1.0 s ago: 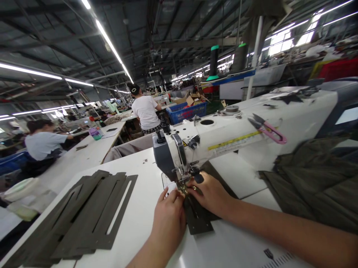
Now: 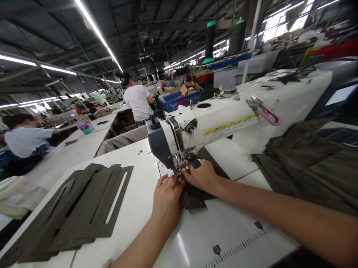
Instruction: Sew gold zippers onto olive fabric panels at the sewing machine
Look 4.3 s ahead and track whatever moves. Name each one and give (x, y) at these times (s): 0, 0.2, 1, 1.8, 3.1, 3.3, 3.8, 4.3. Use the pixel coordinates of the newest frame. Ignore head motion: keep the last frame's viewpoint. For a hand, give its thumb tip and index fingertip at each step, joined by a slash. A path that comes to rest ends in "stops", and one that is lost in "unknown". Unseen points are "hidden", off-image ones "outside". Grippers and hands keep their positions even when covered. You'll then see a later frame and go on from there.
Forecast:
olive fabric panel with gold zipper: (201, 182) (202, 183) (206, 174) (205, 172) (202, 165) stops
left hand: (178, 190)/(187, 184) (178, 191)/(187, 185) (178, 196)/(190, 189) (182, 193)/(187, 191) (180, 186)/(183, 182) (179, 184)/(183, 183) (178, 181)/(183, 183) (178, 179)/(182, 182)
right hand: (184, 167)/(187, 169) (185, 174)/(187, 172) (193, 196)/(182, 192) (195, 194)/(184, 190) (189, 180)/(179, 180) (189, 179)/(182, 178) (187, 176)/(183, 181) (186, 174)/(182, 179)

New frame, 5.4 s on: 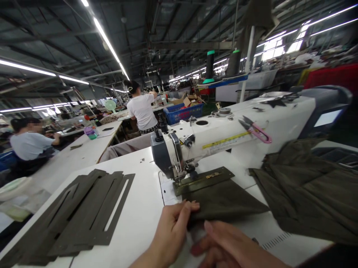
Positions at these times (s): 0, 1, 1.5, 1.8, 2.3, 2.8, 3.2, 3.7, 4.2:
olive fabric panel with gold zipper: (219, 195) (208, 198) (213, 198) (215, 194) (217, 203) (215, 201) (213, 200) (211, 202) (211, 202)
left hand: (192, 202)/(201, 206) (178, 210)/(177, 223) (229, 237)/(230, 216) (238, 234)/(234, 211) (177, 194)/(180, 191) (177, 191)/(181, 193) (176, 189)/(180, 193) (175, 187)/(178, 194) (174, 191)/(180, 195)

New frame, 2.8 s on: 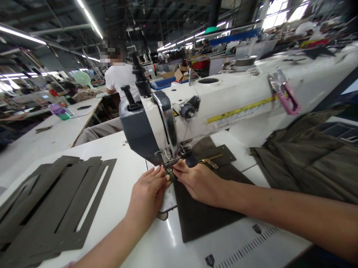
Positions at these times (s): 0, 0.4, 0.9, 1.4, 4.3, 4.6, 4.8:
olive fabric panel with gold zipper: hidden hidden hidden hidden outside (259, 220) (211, 244)
right hand: (180, 178)/(173, 176) (179, 175)/(172, 176) (178, 173)/(172, 177) (179, 176)/(171, 179) outside outside outside

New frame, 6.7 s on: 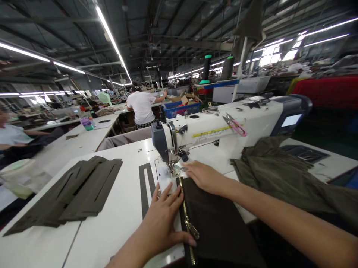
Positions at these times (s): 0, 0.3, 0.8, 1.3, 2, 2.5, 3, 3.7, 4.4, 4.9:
olive fabric panel with gold zipper: (210, 220) (213, 206) (211, 202) (207, 193) (207, 193) (208, 201) (203, 198) (206, 205) (209, 198) (206, 190)
slotted olive zipper facing strip: (147, 186) (147, 186) (147, 186) (147, 186) (147, 186) (147, 186) (153, 196) (164, 214) (185, 207) (181, 198)
left hand: (199, 249)/(187, 192) (198, 234)/(185, 186) unknown
right hand: (188, 172)/(186, 171) (211, 169)/(215, 172) (209, 167)/(207, 160) (204, 211)/(200, 202) (201, 224)/(187, 213) (187, 202)/(180, 180) (189, 193)/(179, 182) (190, 202)/(179, 190) (189, 200)/(176, 188) (179, 207)/(172, 180)

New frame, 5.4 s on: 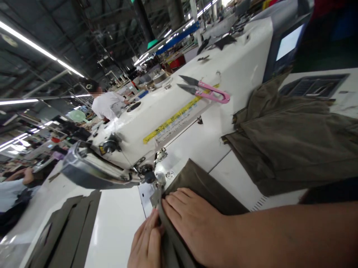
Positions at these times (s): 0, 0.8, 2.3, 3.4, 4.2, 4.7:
olive fabric panel with gold zipper: (199, 201) (205, 222) (195, 195) (192, 190) (190, 196) (188, 194)
slotted olive zipper facing strip: (169, 234) outside (157, 235) (161, 225) (148, 233) (149, 235)
right hand: (172, 240)/(160, 208) (184, 236)/(159, 221) (177, 208)/(161, 194) (167, 202)/(155, 188) (180, 253)/(169, 244) (183, 256)/(179, 251)

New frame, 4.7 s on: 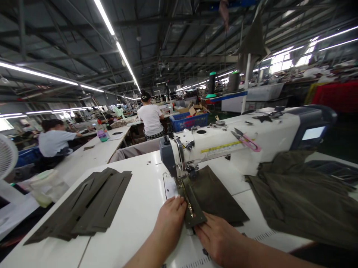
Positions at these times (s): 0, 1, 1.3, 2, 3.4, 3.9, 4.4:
olive fabric panel with gold zipper: (211, 197) (207, 185) (206, 183) (206, 182) (206, 182) (206, 183) (205, 179)
slotted olive zipper facing strip: (190, 201) (186, 188) (185, 186) (181, 187) (188, 189) stops
left hand: (182, 209)/(189, 203) (178, 191)/(184, 189) (177, 193)/(184, 190) (176, 199)/(177, 204) (195, 210)/(192, 215) (195, 211)/(194, 211) (192, 214)/(193, 215)
right hand: (199, 234)/(193, 233) (191, 208)/(187, 207) (190, 206)/(186, 206) (187, 185)/(185, 188) (191, 179)/(191, 181) stops

